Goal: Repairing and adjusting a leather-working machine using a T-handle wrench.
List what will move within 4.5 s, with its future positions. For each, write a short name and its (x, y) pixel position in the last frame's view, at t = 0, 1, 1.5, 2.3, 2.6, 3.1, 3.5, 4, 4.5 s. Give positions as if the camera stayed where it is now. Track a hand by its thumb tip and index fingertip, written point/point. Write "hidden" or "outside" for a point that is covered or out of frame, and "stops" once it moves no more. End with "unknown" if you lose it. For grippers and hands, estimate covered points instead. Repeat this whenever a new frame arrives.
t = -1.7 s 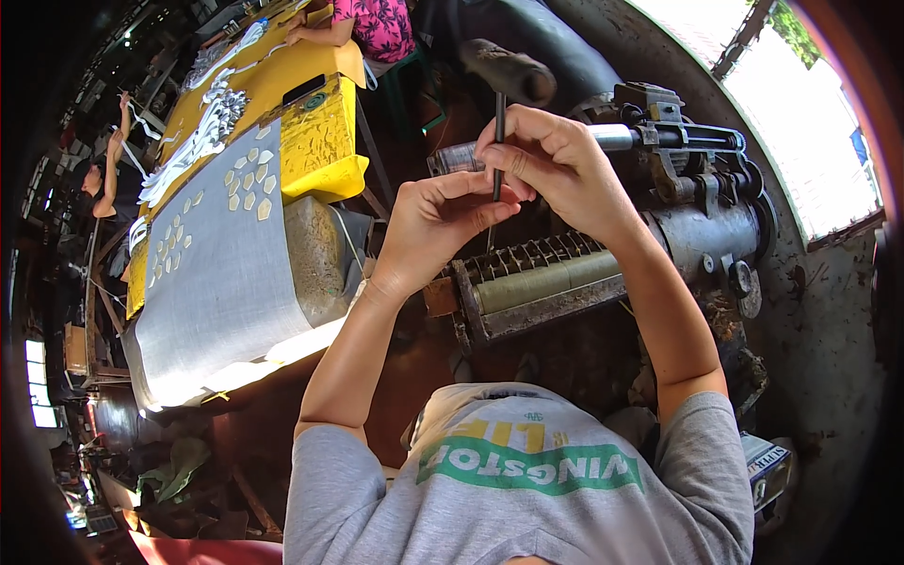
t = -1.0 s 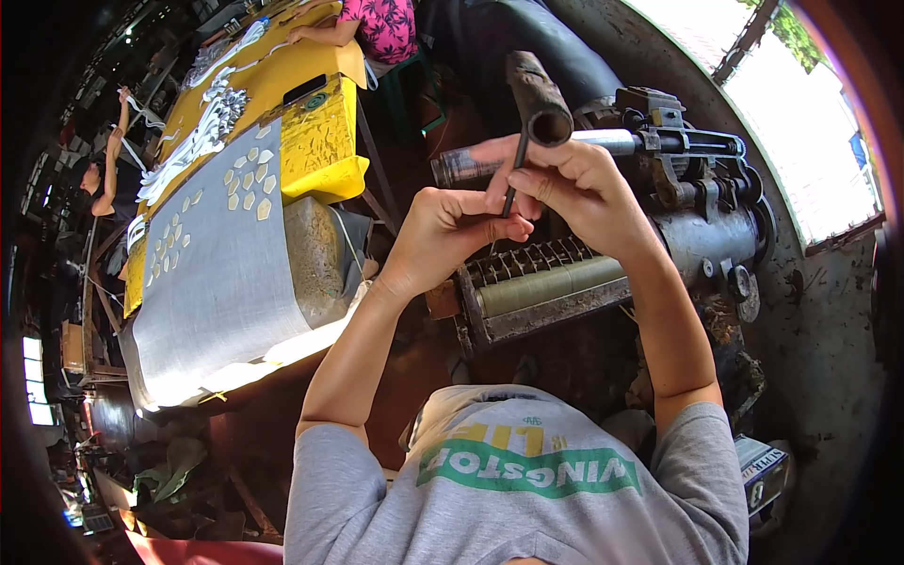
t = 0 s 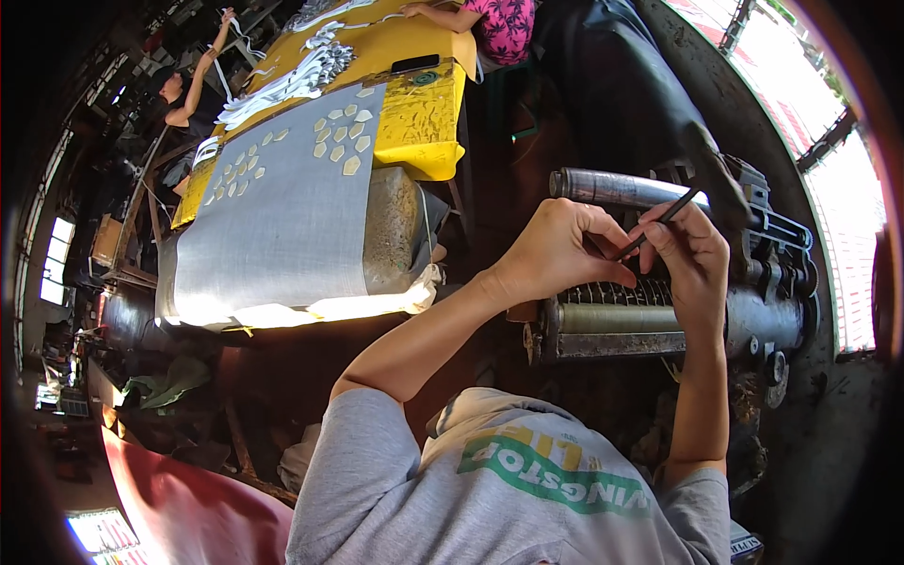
dark metal T-handle wrench: (692, 194) (705, 209) (724, 224) (713, 221) (712, 219) (712, 208) (717, 202) (720, 220) (725, 234)
left hand: (621, 267)/(636, 248) (634, 275)/(645, 267) (629, 277)/(651, 266) (639, 286)/(651, 279) (638, 285)/(653, 276) (625, 277)/(649, 268) (624, 274)/(646, 263) (630, 289)/(654, 274) (629, 279)/(644, 267)
right hand: (651, 224)/(644, 219) (660, 230)/(652, 223) (675, 238)/(668, 223) (669, 249)/(667, 238) (672, 245)/(665, 222) (673, 239)/(666, 221) (673, 235)/(667, 217) (675, 245)/(673, 227) (678, 247)/(678, 226)

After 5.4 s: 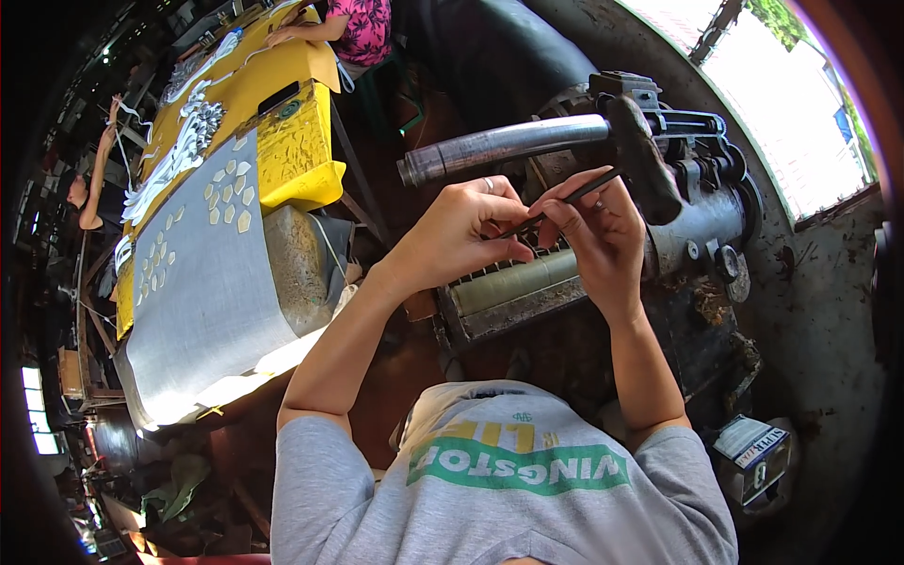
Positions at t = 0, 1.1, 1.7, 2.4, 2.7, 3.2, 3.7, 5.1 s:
dark metal T-handle wrench: (617, 172) (610, 186) (597, 178) (602, 214) (593, 205) (541, 183) (569, 182) (639, 188)
left hand: (526, 248)/(541, 230) (522, 266)/(530, 252) (522, 258)/(533, 240) (515, 264)/(532, 245) (519, 270)/(536, 253) (512, 250)/(518, 232) (518, 258)/(532, 233) (535, 249)/(548, 224)
right hand: (554, 205)/(557, 186) (556, 217)/(551, 209) (551, 218)/(544, 208) (540, 236)/(525, 221) (550, 227)/(522, 196) (526, 221)/(507, 196) (540, 208)/(529, 203) (575, 209)/(568, 200)

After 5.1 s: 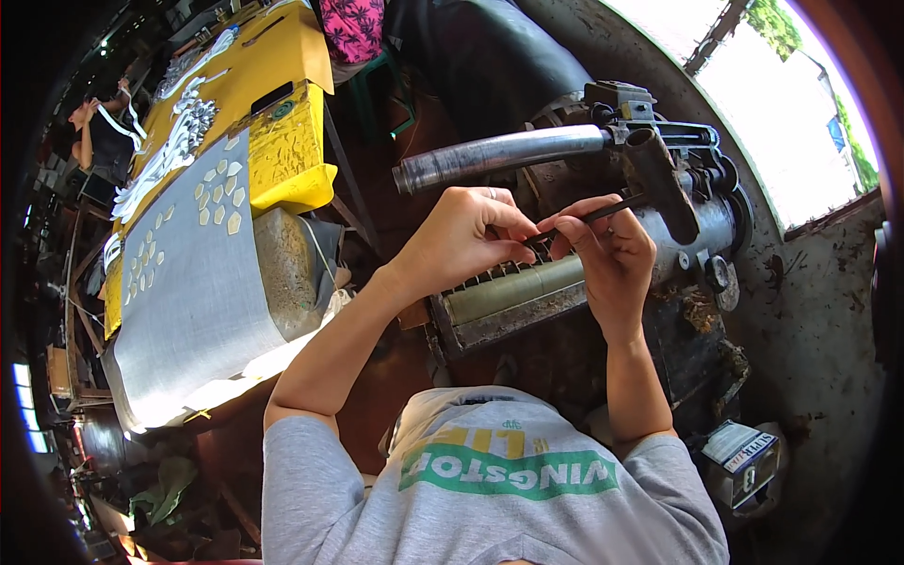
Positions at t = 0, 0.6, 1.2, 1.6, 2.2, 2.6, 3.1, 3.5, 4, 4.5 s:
dark metal T-handle wrench: (634, 201) (648, 226) (635, 223) (632, 227) (602, 239) (624, 263) (619, 243) (645, 239) (621, 214) (595, 158)
left hand: (528, 259)/(542, 234) (531, 262)/(550, 246) (528, 277)/(549, 260) (527, 279)/(544, 265) (527, 275)/(542, 257) (526, 282)/(544, 264) (532, 278)/(543, 256) (530, 277)/(553, 258) (531, 272)/(554, 258) (528, 261)/(539, 244)
right hand: (570, 221)/(563, 211) (577, 242)/(573, 228) (567, 245)/(563, 238) (562, 252)/(555, 231) (567, 258)/(556, 240) (546, 262)/(548, 245) (566, 253)/(554, 243) (583, 250)/(570, 243) (575, 241)/(570, 225) (566, 205)/(553, 171)

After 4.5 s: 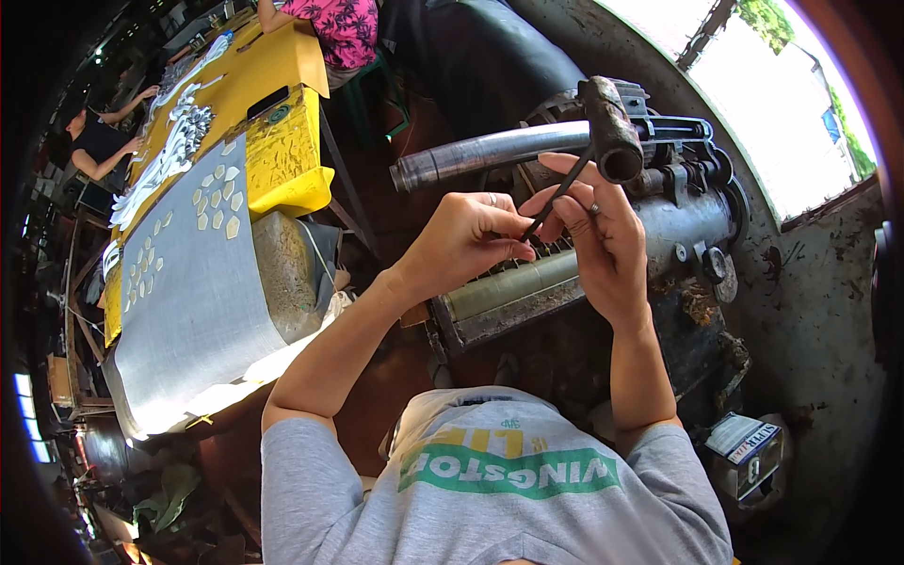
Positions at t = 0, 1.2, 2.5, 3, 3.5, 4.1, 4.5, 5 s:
dark metal T-handle wrench: (590, 153) (577, 125) (651, 178) (630, 182) (610, 206) (607, 237) (599, 234) (622, 252)
left hand: (528, 255)/(538, 239) (528, 251)/(535, 234) (548, 249)/(560, 231) (539, 248)/(555, 234) (537, 261)/(547, 249) (536, 266)/(547, 250) (533, 271)/(553, 255) (532, 266)/(545, 249)
right hand: (563, 198)/(550, 166) (549, 185)/(545, 150) (601, 198)/(599, 187) (586, 208)/(588, 183) (573, 229)/(579, 211) (562, 258)/(565, 235) (567, 254)/(557, 255) (569, 260)/(561, 245)

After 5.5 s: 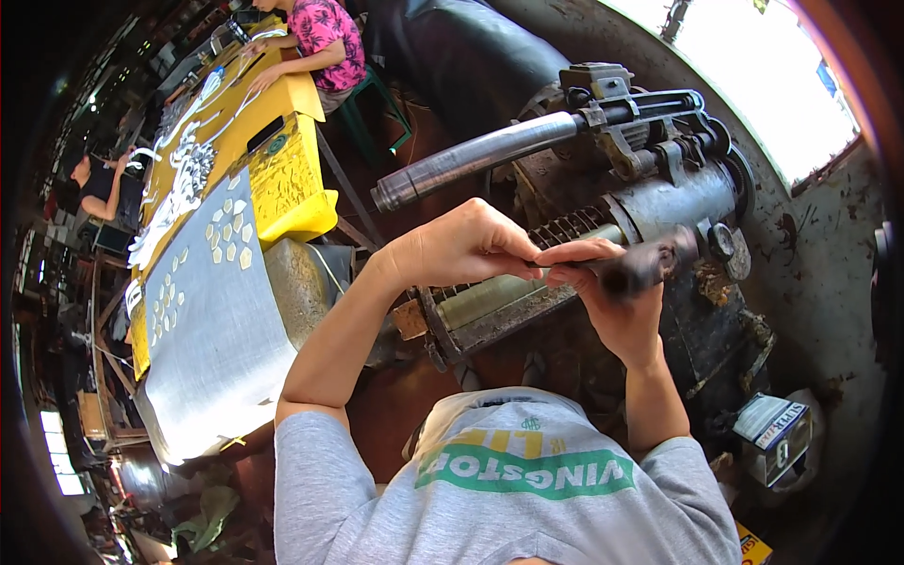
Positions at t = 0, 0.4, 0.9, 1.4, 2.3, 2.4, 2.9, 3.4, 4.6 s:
dark metal T-handle wrench: (621, 264) (620, 265) (620, 257) (618, 242) (618, 251) (599, 256) (609, 236) (620, 231) (699, 266)
left hand: (529, 287)/(542, 266) (528, 283)/(545, 264) (530, 288)/(541, 268) (527, 275)/(541, 255) (524, 276)/(537, 256) (523, 275)/(541, 254) (528, 274)/(542, 250) (533, 275)/(546, 252) (566, 240)/(588, 223)
right hand: (557, 274)/(549, 257) (555, 272)/(548, 248) (559, 269)/(555, 249) (562, 258)/(551, 242) (552, 263)/(552, 250) (550, 262)/(548, 245) (550, 252)/(553, 240) (554, 253)/(555, 239) (616, 247)/(614, 233)

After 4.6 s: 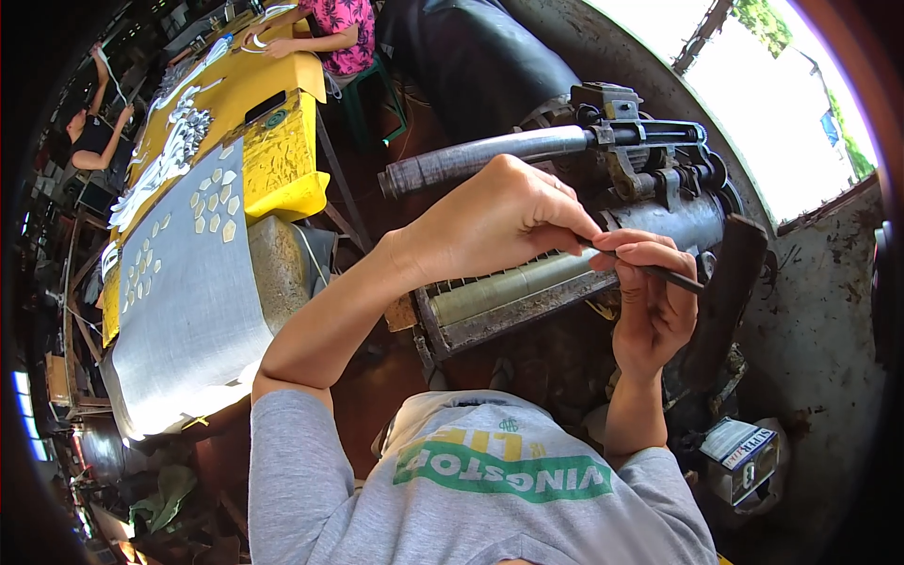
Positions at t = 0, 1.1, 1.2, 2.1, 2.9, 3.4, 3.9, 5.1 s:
dark metal T-handle wrench: (698, 288) (660, 294) (659, 296) (673, 287) (669, 278) (668, 283) (685, 286) (727, 298)
left hand: (573, 249)/(597, 235) (555, 283)/(577, 268) (556, 282)/(578, 268) (575, 290)/(592, 277) (574, 284)/(589, 272) (585, 288)/(602, 277) (584, 288)/(603, 277) (608, 259)/(642, 251)
right hand: (624, 261)/(625, 248) (591, 282)/(588, 271) (593, 282)/(590, 271) (605, 281)/(613, 267) (608, 271)/(609, 257) (609, 277)/(622, 262) (623, 277)/(623, 266) (661, 272)/(674, 263)

